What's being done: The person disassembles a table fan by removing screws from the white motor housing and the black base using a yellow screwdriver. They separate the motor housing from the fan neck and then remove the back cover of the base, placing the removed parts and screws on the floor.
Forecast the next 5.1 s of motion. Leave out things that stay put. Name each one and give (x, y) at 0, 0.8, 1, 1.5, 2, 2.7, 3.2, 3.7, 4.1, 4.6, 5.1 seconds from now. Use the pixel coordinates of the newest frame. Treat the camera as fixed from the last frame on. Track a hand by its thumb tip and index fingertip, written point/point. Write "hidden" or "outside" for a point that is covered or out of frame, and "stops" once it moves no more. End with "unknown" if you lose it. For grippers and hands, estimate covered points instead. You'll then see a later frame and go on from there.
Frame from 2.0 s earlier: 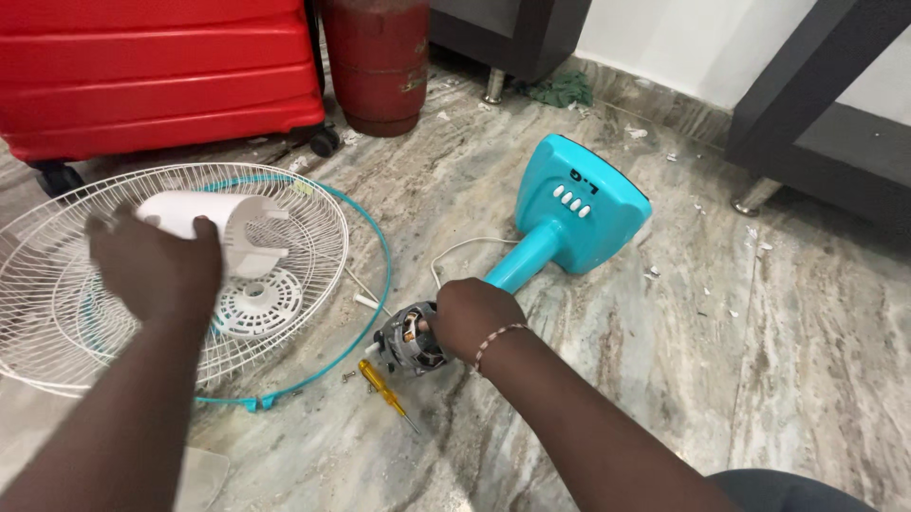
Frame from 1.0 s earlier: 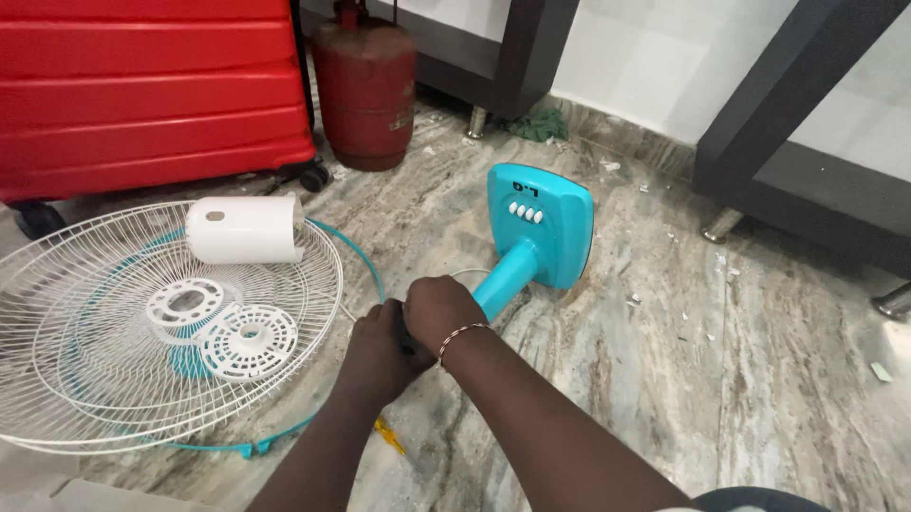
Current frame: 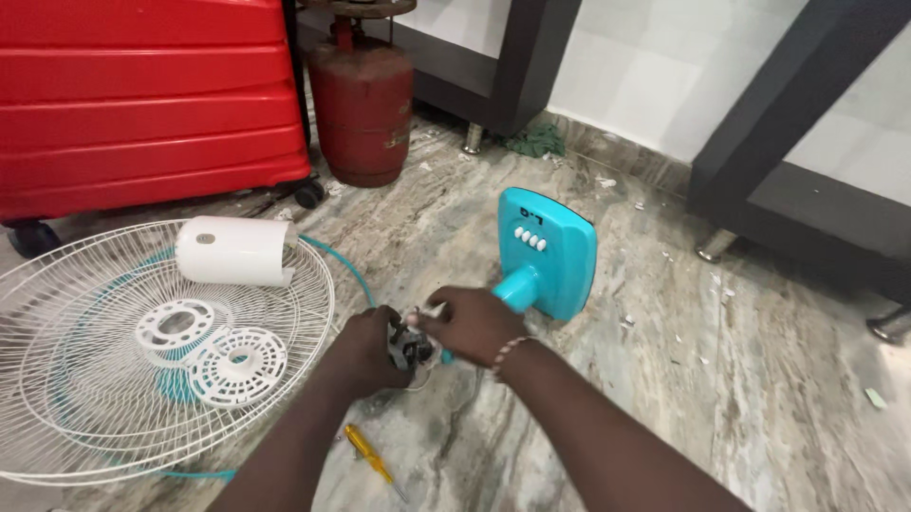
turquoise table fan body with motor and base: (510, 292) (489, 273) (503, 275) (522, 298) (489, 318) (441, 324) (417, 321) (404, 321) (408, 317) (404, 330) (399, 335)
yellow screwdriver: (374, 461) (374, 461) (374, 461) (374, 461) (374, 461) (374, 461) (354, 457) (362, 449) (388, 388) (424, 329) (428, 301)
small black rubber foot with screw: hidden hidden hidden hidden (549, 288) (417, 262) (394, 251) (387, 250) (384, 253) (387, 269) (388, 268)
left hand: (408, 377)/(396, 326) (385, 285)/(380, 243) (406, 267)/(396, 230) (421, 261)/(422, 240) (433, 276)/(419, 258) (409, 306)/(389, 306) (383, 298)/(365, 298) (376, 291)/(362, 253) (376, 274)/(360, 274) (371, 274)/(375, 249) (382, 271)/(383, 262)
right hand: (415, 322)/(435, 311) (552, 264)/(579, 261) (569, 274)/(593, 283) (575, 302)/(597, 313) (504, 316)/(565, 291) (409, 391)/(459, 303) (366, 455)/(375, 431) (363, 466)/(372, 450) (373, 408)/(389, 384) (395, 328)/(401, 309) (421, 326)/(430, 290)

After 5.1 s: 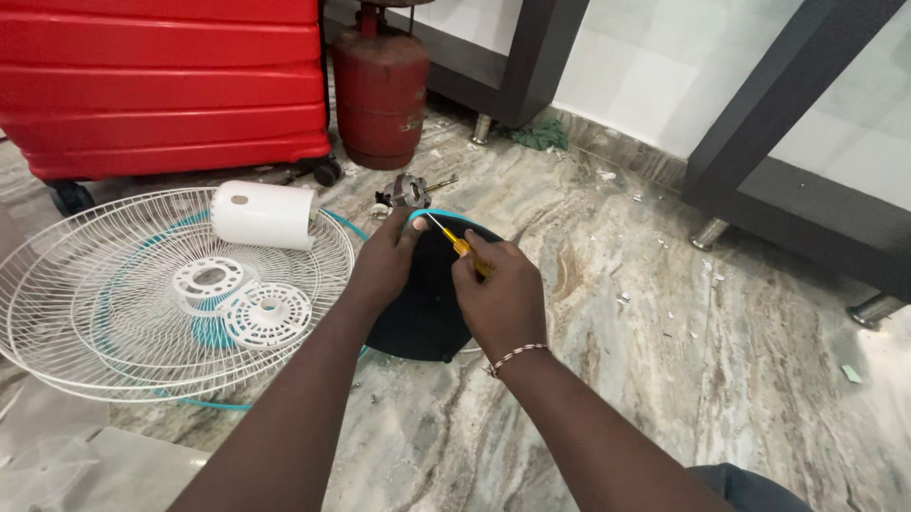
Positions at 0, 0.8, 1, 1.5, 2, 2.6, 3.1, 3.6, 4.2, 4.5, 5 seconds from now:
turquoise table fan body with motor and base: (431, 280) (428, 275) (428, 276) (428, 277) (420, 282) (413, 285) (425, 282) stops
yellow screwdriver: (461, 247) (445, 246) (444, 247) (444, 268) (428, 241) hidden hidden hidden hidden hidden hidden
left hand: (421, 221)/(419, 218) (414, 216)/(417, 206) (412, 214)/(418, 204) (409, 216)/(416, 210) (406, 214)/(410, 204) (401, 211)/(410, 206) (406, 234)/(413, 211) (405, 240)/(404, 211) (377, 227)/(400, 222) (388, 236)/(403, 219) (400, 243)/(405, 217)
right hand: (461, 259)/(468, 231) (444, 257)/(450, 239) (444, 255)/(447, 242) (445, 256)/(431, 249) (429, 240)/(426, 237) (405, 226)/(418, 233) (404, 238)/(410, 240) (398, 240)/(403, 240) (397, 255)/(400, 257) (385, 249)/(391, 246) (417, 244)/(404, 244)

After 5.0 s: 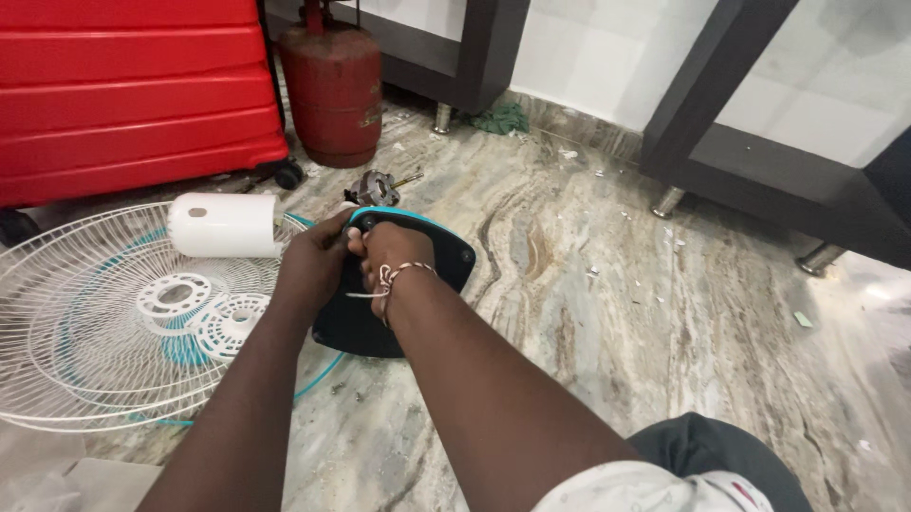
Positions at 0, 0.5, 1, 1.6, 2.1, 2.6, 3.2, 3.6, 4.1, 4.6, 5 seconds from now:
yellow screwdriver: hidden hidden (384, 267) (386, 262) (387, 258) (386, 262) (385, 266) (377, 230) (371, 223) (372, 229) (376, 233)
left hand: (355, 238)/(359, 211) (361, 235)/(359, 213) (358, 233)/(361, 211) (362, 233)/(362, 214) (363, 220)/(365, 212) stops
right hand: (371, 237)/(357, 238) (368, 236)/(382, 247) (370, 239)/(363, 244) (386, 240)/(394, 242) (374, 230)/(366, 233) (368, 229)/(376, 239) (367, 239)/(368, 232) (382, 238)/(375, 223) (371, 222)/(370, 233) (369, 233)/(379, 238) (370, 236)/(374, 249)

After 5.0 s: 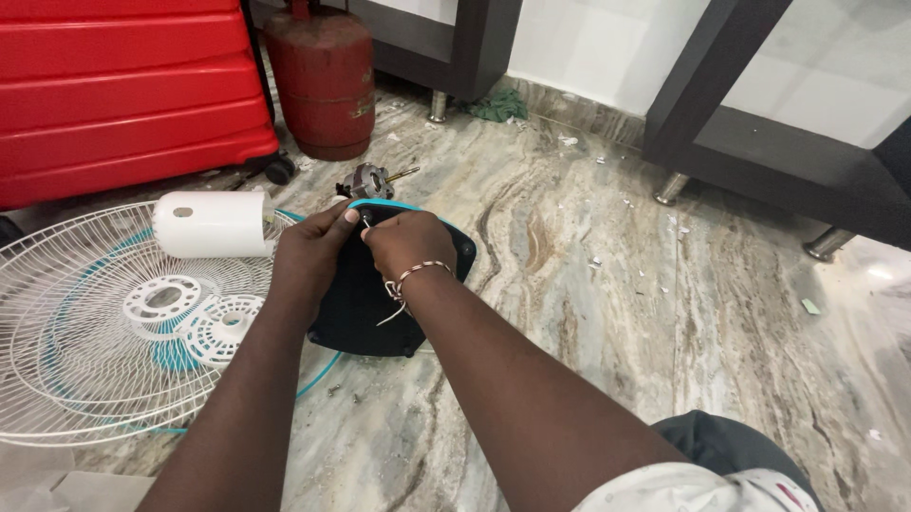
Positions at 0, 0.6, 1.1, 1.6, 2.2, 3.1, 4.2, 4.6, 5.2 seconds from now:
yellow screwdriver: (370, 228) (391, 267) (387, 265) (393, 269) (390, 265) (406, 278) (405, 252) (392, 205) (406, 219)
right hand: (364, 231)/(369, 244) (368, 227)/(375, 241) (365, 223)/(372, 238) (368, 226)/(374, 240) (367, 228)/(373, 242) (368, 227)/(376, 239) (357, 212)/(396, 218) (370, 222)/(390, 208) (365, 240)/(388, 230)

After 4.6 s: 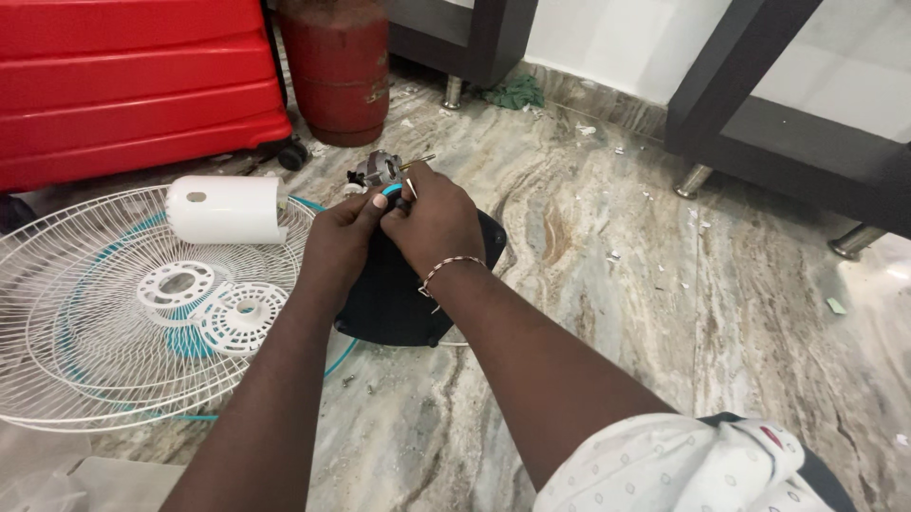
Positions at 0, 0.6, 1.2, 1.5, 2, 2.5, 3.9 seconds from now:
turquoise table fan body with motor and base: (411, 262) (419, 258) (442, 267) (444, 265) (451, 283) stops
yellow screwdriver: (413, 193) (427, 208) (510, 279) (515, 292) (493, 331) (472, 362) (412, 366)
small black rubber foot with screw: (400, 203) (395, 216) (463, 230) (471, 234) (434, 277) (378, 315) hidden
left hand: (383, 199)/(393, 193) (391, 203)/(385, 176) (457, 236)/(472, 202) (466, 245)/(479, 214) (435, 271)/(432, 277) (376, 317)/(366, 307) (388, 315)/(391, 334)
right hand: (390, 211)/(412, 196) (385, 229)/(408, 220) (459, 243)/(477, 237) (468, 249)/(482, 246) (434, 277)/(447, 275) (398, 331)/(406, 319) (411, 312)/(399, 323)

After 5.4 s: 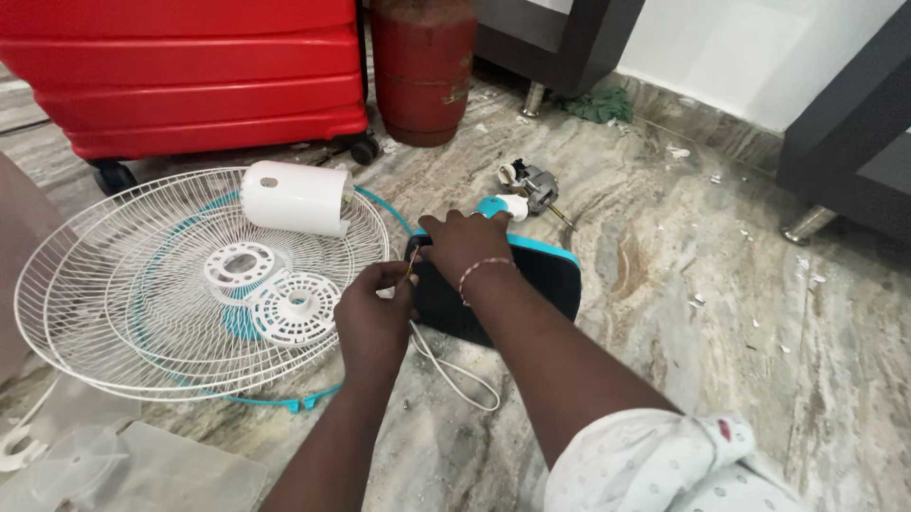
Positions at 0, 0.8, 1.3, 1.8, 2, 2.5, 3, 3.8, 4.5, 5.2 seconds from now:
yellow screwdriver: (406, 274) (395, 281) (396, 282) (405, 264) (404, 263) (406, 271) (401, 266) (403, 266) (404, 293) (414, 254)
left hand: (413, 276)/(405, 269) (410, 275)/(403, 263) (411, 275)/(403, 265) (403, 274)/(404, 264) (404, 270)/(401, 262) (402, 262)/(410, 266) (404, 267)/(396, 268) (408, 260)/(399, 264) (416, 247)/(433, 261) (411, 264)/(404, 268)
right hand: (423, 256)/(427, 226) (426, 257)/(422, 221) (426, 257)/(423, 219) (425, 257)/(423, 221) (424, 256)/(422, 220) (421, 254)/(421, 220) (423, 255)/(421, 223) (425, 261)/(409, 232) stops

